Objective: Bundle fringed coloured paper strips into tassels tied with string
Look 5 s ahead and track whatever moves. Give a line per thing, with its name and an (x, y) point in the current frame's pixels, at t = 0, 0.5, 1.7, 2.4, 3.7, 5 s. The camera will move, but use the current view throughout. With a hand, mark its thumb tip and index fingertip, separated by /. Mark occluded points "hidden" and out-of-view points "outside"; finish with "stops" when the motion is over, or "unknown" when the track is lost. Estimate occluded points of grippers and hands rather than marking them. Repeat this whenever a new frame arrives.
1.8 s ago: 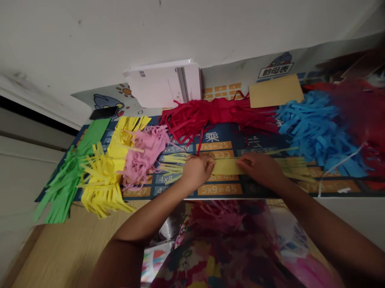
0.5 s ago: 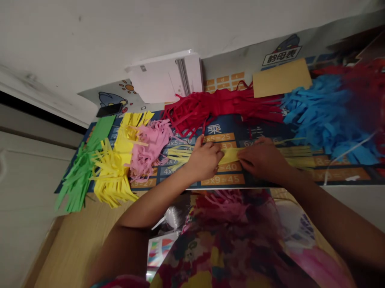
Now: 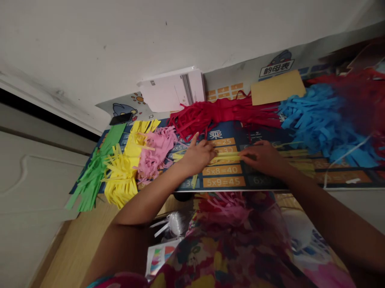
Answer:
left hand: (207, 155)/(214, 154) (224, 163)/(228, 158) (218, 155)/(215, 157) (221, 161)/(220, 160) (215, 154)/(213, 157) (221, 155)/(222, 154)
right hand: (242, 156)/(239, 157) (242, 157)/(239, 159) (241, 153)/(246, 156) (250, 152)/(248, 155) (240, 152)/(243, 154) (229, 152)/(230, 153)

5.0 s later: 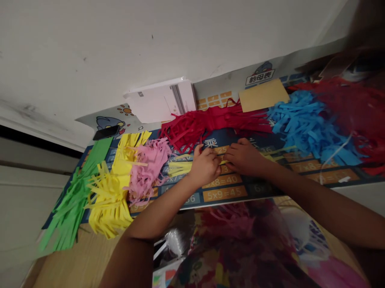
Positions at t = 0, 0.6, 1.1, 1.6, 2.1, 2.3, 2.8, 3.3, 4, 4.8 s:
yellow fringed paper tassel: (223, 162) (225, 163) (225, 161) (225, 161) (240, 200) (241, 214) (237, 228) (226, 224) (224, 230) (228, 201)
left hand: (219, 165)/(220, 163) (214, 163)/(214, 165) (216, 163)/(221, 164) (221, 160)/(221, 163) (230, 199)/(237, 197) (234, 204)/(239, 204) (242, 202)/(243, 203) (236, 203)/(234, 206) (243, 201)/(239, 203) (245, 213)/(242, 208)
right hand: (227, 161)/(228, 161) (235, 159)/(236, 160) (232, 159)/(229, 161) (227, 158)/(230, 161) (235, 195)/(234, 195) (238, 202)/(238, 203) (242, 197)/(243, 199) (274, 162)/(275, 162) (244, 199)/(243, 192) (242, 208)/(241, 202)

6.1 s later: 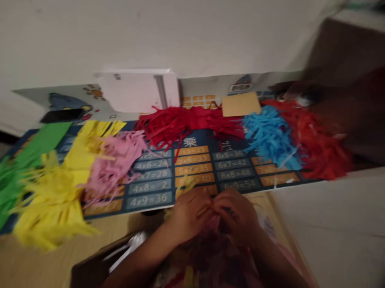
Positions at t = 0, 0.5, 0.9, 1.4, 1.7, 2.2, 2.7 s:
yellow fringed paper tassel: (188, 190) (190, 195) (192, 199) (208, 226) (190, 230) (186, 223) (182, 214)
white string: (287, 159) (287, 157) (288, 156) (224, 173) (220, 183) (219, 175) (198, 187)
left hand: (216, 207)/(213, 209) (217, 197)/(215, 201) (219, 202)/(221, 208) (234, 201)/(228, 203) (211, 209)/(207, 214) (193, 207)/(194, 207) (187, 192)/(183, 190)

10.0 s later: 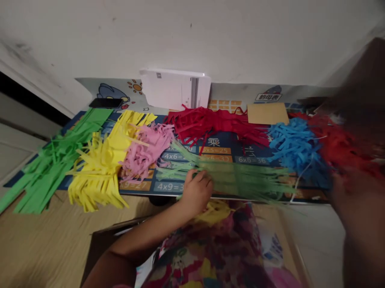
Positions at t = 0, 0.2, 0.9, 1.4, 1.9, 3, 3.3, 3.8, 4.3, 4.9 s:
green fringed paper strip: (229, 176) (228, 177) (222, 172) (221, 171) (222, 171) (222, 167) (222, 167) (222, 167) (222, 163) (218, 164)
left hand: (208, 183)/(216, 185) (212, 184)/(218, 186) (207, 177)/(209, 179) (209, 166)/(207, 168) (208, 164)/(206, 165) (208, 172)/(211, 168) (209, 164)/(206, 167) (210, 162)/(205, 166) (212, 169)/(211, 168) (208, 164)/(208, 166)
right hand: (316, 175)/(320, 159) (242, 198)/(241, 182) (237, 174)/(232, 175) (233, 169)/(238, 175) (233, 167)/(238, 175) (236, 171)/(232, 171) (235, 165)/(235, 168) (233, 164)/(237, 168) (233, 167)/(231, 170) (228, 166)/(227, 169)

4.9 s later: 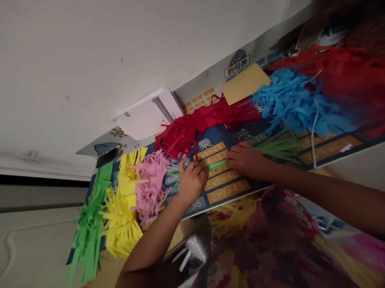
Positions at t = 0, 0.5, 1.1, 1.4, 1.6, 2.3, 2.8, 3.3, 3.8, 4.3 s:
green fringed paper strip: (217, 165) (220, 163) (219, 163) (218, 165) (217, 162) (221, 164) (221, 164) (221, 163) (218, 161) (228, 185)
left hand: (207, 170)/(209, 172) (205, 167)/(204, 170) (208, 169)/(209, 169) (212, 170)/(210, 168) (210, 166)/(209, 165) (207, 171)/(209, 172) (207, 169)/(207, 171) (212, 171)/(216, 170) (215, 165)/(216, 168) (224, 189)/(227, 189)
right hand: (228, 162)/(229, 165) (232, 157)/(236, 158) (230, 159)/(232, 163) (224, 160)/(228, 162) (222, 157)/(224, 157) (233, 159)/(236, 160) (233, 157)/(238, 159) (231, 157)/(230, 160) (222, 163)/(226, 167) (226, 191)/(232, 190)

